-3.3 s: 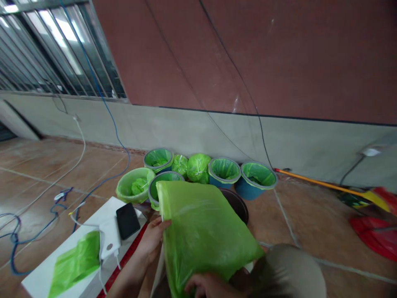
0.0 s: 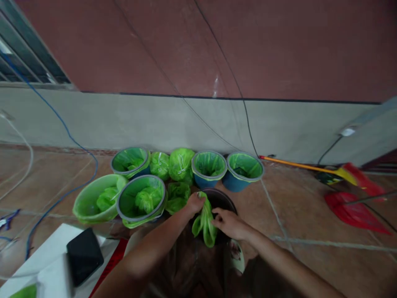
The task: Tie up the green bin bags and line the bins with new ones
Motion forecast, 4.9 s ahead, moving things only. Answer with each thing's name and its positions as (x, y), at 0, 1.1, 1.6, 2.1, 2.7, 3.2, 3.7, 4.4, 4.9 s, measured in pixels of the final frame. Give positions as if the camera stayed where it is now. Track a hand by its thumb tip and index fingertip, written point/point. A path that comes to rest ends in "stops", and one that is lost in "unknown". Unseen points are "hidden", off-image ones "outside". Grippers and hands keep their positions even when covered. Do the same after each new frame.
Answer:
green bin bag: (205, 222) (224, 225) (221, 222) (215, 225) (215, 224) (218, 226) (215, 222) stops
left hand: (205, 199)/(205, 201) (200, 196)/(203, 199) (198, 200)/(203, 190) (187, 207)/(191, 199) (197, 193)/(197, 197) (203, 196)/(203, 200) (195, 190)/(196, 192) (202, 196)/(204, 189) (207, 200)/(209, 197)
right hand: (213, 223)/(211, 214) (221, 219)/(219, 207) (219, 204)/(219, 209) (234, 209)/(233, 201) (226, 196)/(227, 195) (217, 194)/(214, 196) (223, 200)/(225, 191) (216, 200)/(213, 198) (212, 199)/(207, 200)

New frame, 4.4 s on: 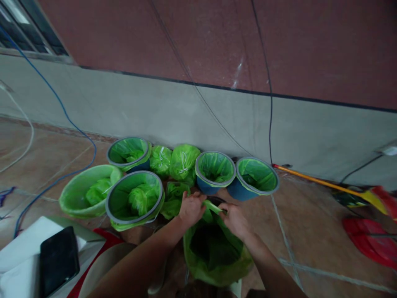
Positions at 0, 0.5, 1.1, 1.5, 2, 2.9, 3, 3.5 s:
left hand: (205, 207)/(207, 199) (210, 213)/(212, 210) (207, 210)/(206, 202) (198, 199)/(199, 203) (208, 207)/(210, 208) (206, 202)/(206, 204) stops
right hand: (220, 214)/(217, 211) (216, 214)/(209, 213) (224, 204)/(221, 196) (230, 205)/(227, 204) (219, 206)/(213, 202) (223, 204)/(218, 197) (224, 203)/(218, 201) (219, 207)/(215, 200)

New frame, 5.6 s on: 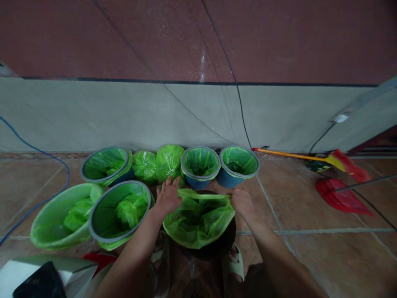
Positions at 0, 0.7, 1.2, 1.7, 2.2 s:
green bin bag: (198, 217) (197, 220) (201, 222) (200, 227) (199, 215)
left hand: (178, 197)/(178, 179) (178, 187)/(178, 189) (171, 203)/(170, 192) (198, 196)/(199, 199) (177, 189)/(178, 189)

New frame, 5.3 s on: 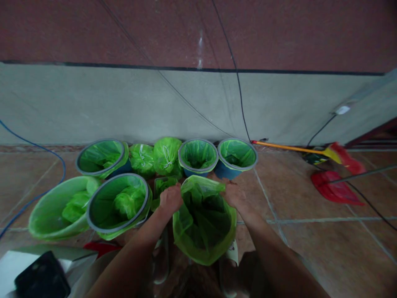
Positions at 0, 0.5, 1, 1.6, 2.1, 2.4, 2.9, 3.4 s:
left hand: (176, 193)/(178, 190) (173, 193)/(175, 192) (187, 192)/(184, 192) (192, 190)/(194, 190) (188, 197)/(190, 196) (191, 192)/(190, 193) (184, 189)/(187, 190) (183, 188)/(182, 195)
right hand: (222, 193)/(223, 189) (227, 198)/(228, 199) (216, 195)/(213, 192) (208, 189)/(204, 176) (205, 187)/(201, 189) (207, 187)/(205, 176) (218, 185)/(216, 188) (218, 190)/(220, 196)

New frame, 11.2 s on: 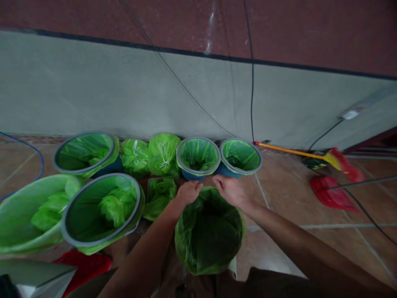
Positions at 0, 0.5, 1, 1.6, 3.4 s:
green bin bag: (209, 232) (209, 233) (203, 222) (205, 215) (211, 208)
dark brown round bin: (209, 232) (209, 233) (203, 223) (205, 217) (211, 210)
left hand: (201, 186)/(199, 187) (200, 190)/(200, 192) (174, 205)/(175, 202) (185, 185)/(184, 180) (180, 206)/(179, 208)
right hand: (212, 185)/(212, 188) (214, 191)/(212, 193) (209, 184)/(208, 174) (214, 183)/(211, 182) unknown

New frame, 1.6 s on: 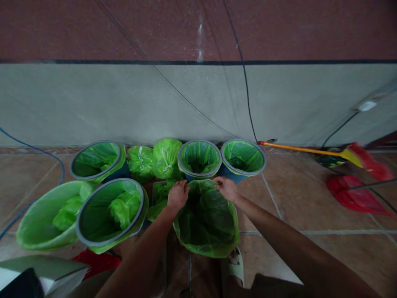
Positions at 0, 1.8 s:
green bin bag: (207, 218) (212, 210)
dark brown round bin: (207, 219) (212, 213)
left hand: (185, 188)/(185, 183) (181, 208)/(181, 210)

